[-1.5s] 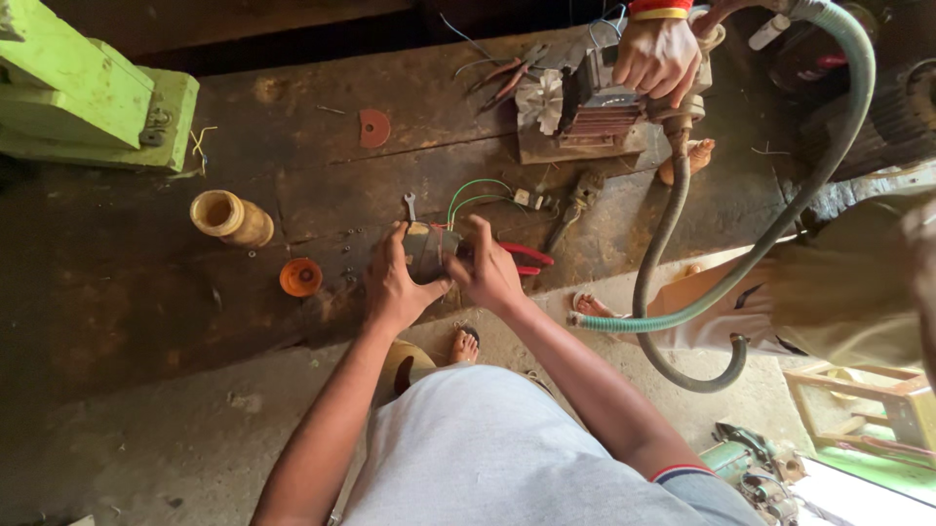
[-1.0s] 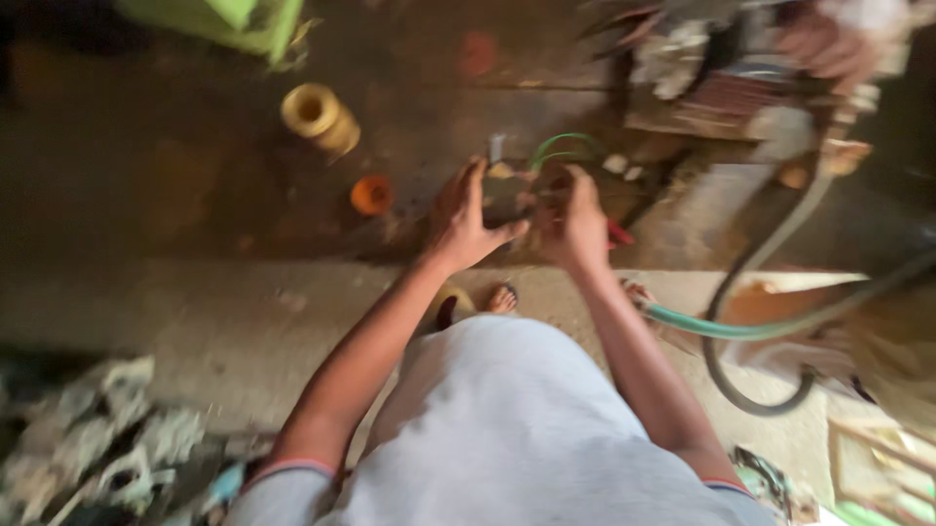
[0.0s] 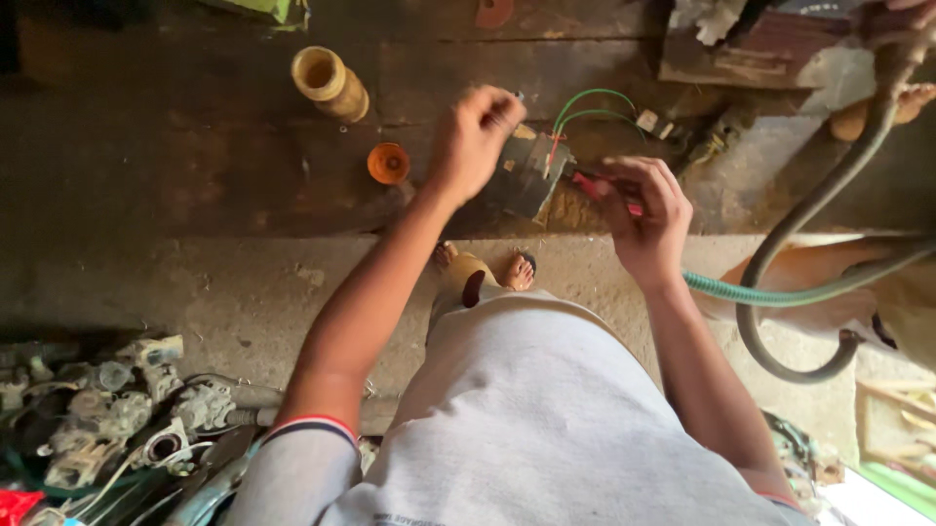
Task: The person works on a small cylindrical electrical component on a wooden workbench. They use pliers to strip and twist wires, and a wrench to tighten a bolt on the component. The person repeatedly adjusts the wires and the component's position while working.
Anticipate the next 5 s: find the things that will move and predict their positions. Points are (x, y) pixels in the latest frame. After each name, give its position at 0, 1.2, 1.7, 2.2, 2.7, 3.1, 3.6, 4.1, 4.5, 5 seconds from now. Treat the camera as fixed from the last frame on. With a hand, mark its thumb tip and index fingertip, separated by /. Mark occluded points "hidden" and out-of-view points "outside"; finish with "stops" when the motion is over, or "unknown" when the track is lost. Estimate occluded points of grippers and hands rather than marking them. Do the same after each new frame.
small grey cylindrical motor with green wires: (528, 174) (532, 165) (537, 168) (537, 168) (537, 168) (534, 159) stops
left hand: (512, 115)/(509, 116) (549, 204)/(496, 133) (474, 157)/(458, 141) (449, 147)/(447, 149) (537, 193)/(514, 169) (551, 196)/(504, 131) stops
right hand: (604, 185)/(609, 166) (546, 223)/(552, 211) (566, 218)/(570, 209) (592, 215)/(592, 201) (579, 213)/(577, 199) (552, 223)/(558, 215) (547, 221)/(548, 209) (551, 201)/(553, 210) (556, 199)/(550, 216) (551, 217)/(549, 208)

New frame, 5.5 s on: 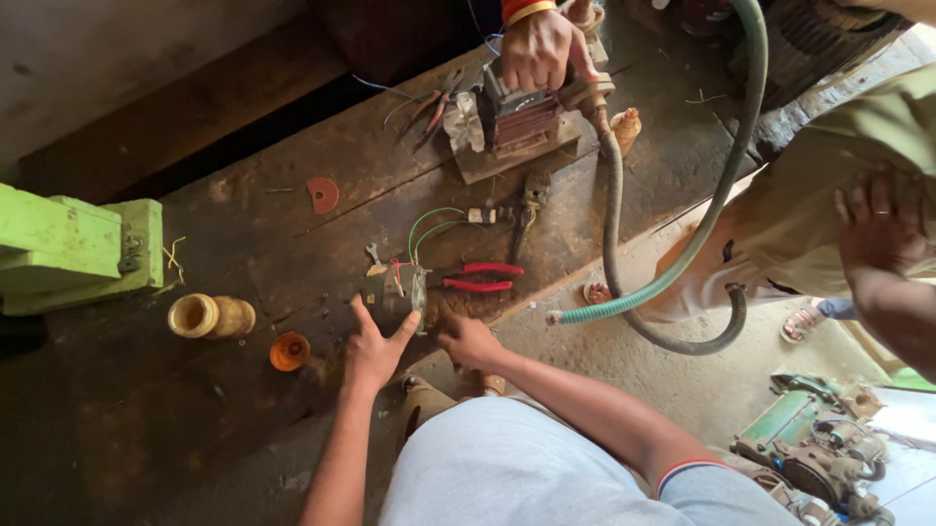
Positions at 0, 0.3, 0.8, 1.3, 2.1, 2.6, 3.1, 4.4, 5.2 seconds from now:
small grey cylindrical motor with green wires: (395, 294) (390, 296) (393, 297) (404, 323) stops
left hand: (415, 317)/(357, 291) (410, 318)/(354, 293) (411, 332)/(359, 301) (310, 378)/(310, 366) (336, 350)/(332, 347) (361, 369)/(361, 369) (373, 329)/(388, 331) (365, 290)/(367, 289) (368, 328)/(352, 322)
right hand: (442, 340)/(443, 331) (436, 338)/(444, 309) (442, 333)/(446, 313) (459, 346)/(456, 337) (441, 354)/(435, 345) (403, 386)/(387, 367) (459, 304)/(454, 298) (435, 291)/(431, 277) (380, 332)/(372, 322)

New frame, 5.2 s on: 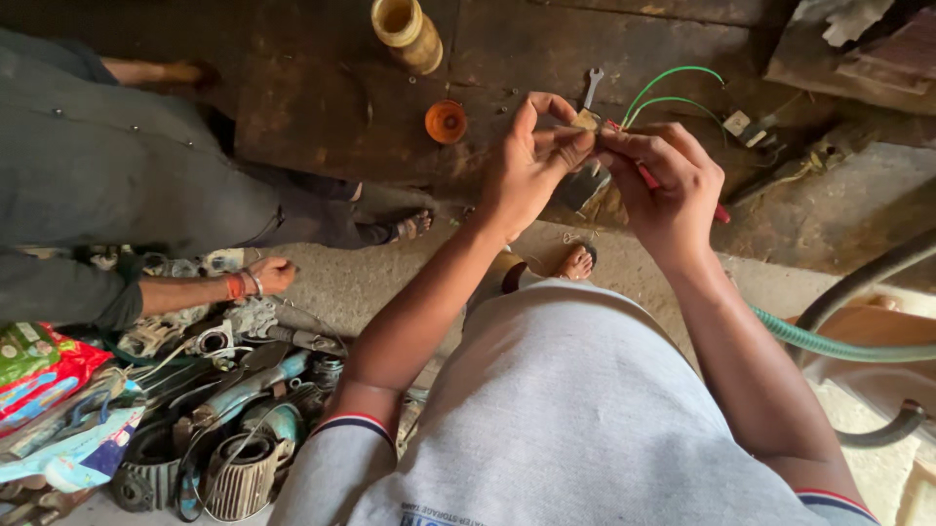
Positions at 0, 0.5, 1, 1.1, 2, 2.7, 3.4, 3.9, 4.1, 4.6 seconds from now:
small grey cylindrical motor with green wires: (585, 172) (576, 146) (574, 147) (577, 147) (588, 151) (588, 151) (588, 151) (588, 151) (584, 165) (576, 172)
left hand: (588, 138)/(571, 120) (582, 190)/(530, 124) (580, 191)/(530, 124) (582, 191)/(532, 125) (490, 90)/(486, 95) (504, 150)/(504, 144) (565, 158)/(569, 158) (596, 94)/(592, 104) (603, 91)/(584, 98) (601, 123)/(579, 121)
right hand: (604, 153)/(611, 135) (596, 210)/(597, 196) (578, 219)/(581, 211) (578, 217)/(581, 211) (633, 219)/(635, 209) (642, 199)/(644, 188) (592, 182)/(601, 152) (698, 162)/(703, 148) (656, 172)/(661, 163) (642, 163)/(646, 156)

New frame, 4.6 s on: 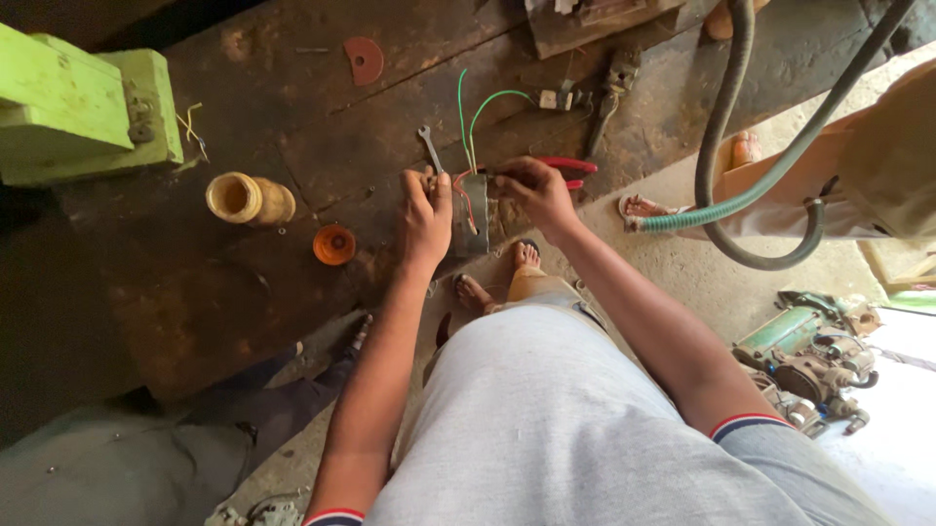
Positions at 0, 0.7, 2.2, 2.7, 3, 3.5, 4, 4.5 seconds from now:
small grey cylindrical motor with green wires: (462, 215) (443, 224) (454, 222) (454, 217) (461, 216) stops
left hand: (445, 177)/(428, 185) (428, 192)/(415, 201) (432, 190)/(420, 198) (433, 188)/(423, 191) (439, 184)/(425, 190) (445, 183)/(429, 183) (442, 184)/(424, 185) (438, 184)/(422, 186)
right hand: (501, 181)/(501, 174) (474, 182)/(490, 183) (485, 185)/(492, 183) (484, 164)/(488, 179) (488, 168)/(493, 165) (487, 181)/(497, 143) (508, 181)/(500, 143) (505, 189)/(495, 162)

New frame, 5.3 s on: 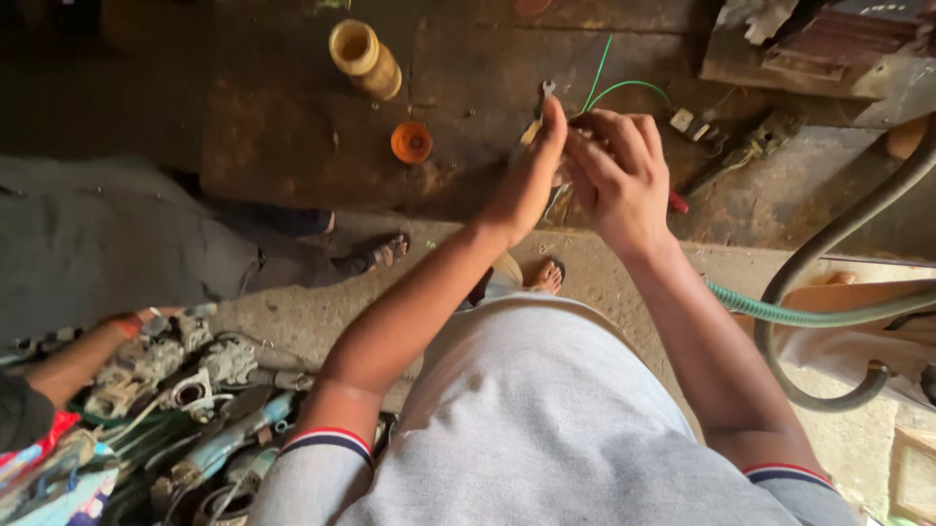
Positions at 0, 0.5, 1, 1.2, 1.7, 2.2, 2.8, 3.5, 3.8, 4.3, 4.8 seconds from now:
small grey cylindrical motor with green wires: (553, 172) (552, 150) (554, 140) (554, 139) (552, 141) (548, 140) (551, 141) (551, 151) (541, 159) (535, 162) (542, 146)
left hand: (550, 103)/(591, 136) (563, 170)/(508, 105) (569, 176)/(510, 114) (569, 174)/(509, 111) (567, 178)/(510, 115) (566, 173)/(509, 110) (567, 181)/(511, 115) (508, 134)/(499, 121) (501, 146)/(502, 139) (495, 150)/(497, 141) (566, 188)/(508, 120)
right hand: (569, 162)/(561, 132) (592, 198)/(599, 190) (560, 206)/(564, 199) (558, 204)/(563, 199) (566, 190)/(557, 208) (568, 220)/(566, 199) (561, 221)/(563, 202) (581, 209)/(589, 183) (540, 203)/(571, 139) (536, 205)/(558, 142) (575, 209)/(588, 140)

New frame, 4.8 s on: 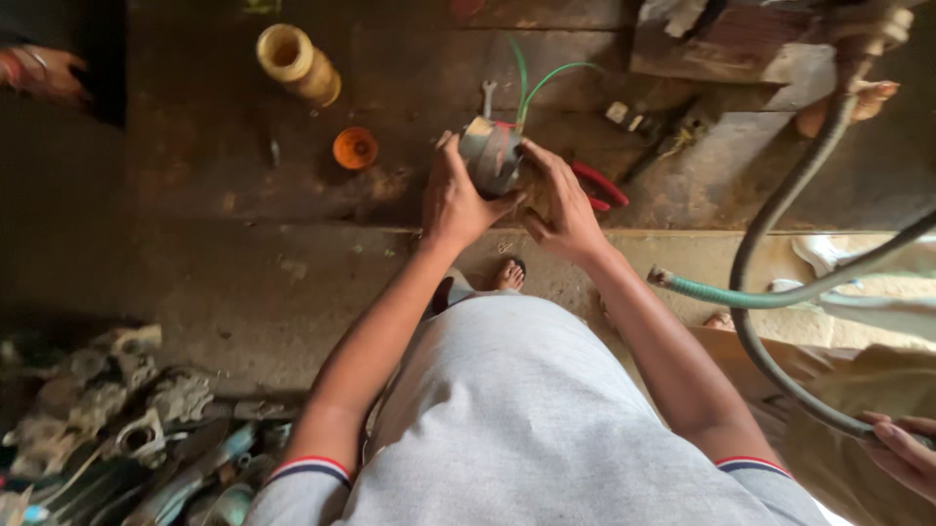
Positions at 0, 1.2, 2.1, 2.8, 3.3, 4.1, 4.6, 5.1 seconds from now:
small grey cylindrical motor with green wires: (490, 156) (490, 160) (496, 176) (498, 159) (531, 144) (523, 169) stops
small silver wrench: (488, 99) (488, 99) (488, 99) (500, 90) (598, 178) (568, 135) (582, 127) (562, 174)
left hand: (517, 197)/(453, 133) (500, 197)/(453, 151) (453, 171)/(456, 174) (488, 94)/(488, 77) (565, 197)/(570, 169) (537, 216)/(487, 122) stops
right hand: (528, 217)/(533, 149) (546, 187)/(558, 158) (499, 210)/(511, 159) (515, 206)/(526, 149) (590, 188)/(576, 166) (563, 139)/(560, 137) (588, 135)/(589, 135) (573, 184)/(577, 175)

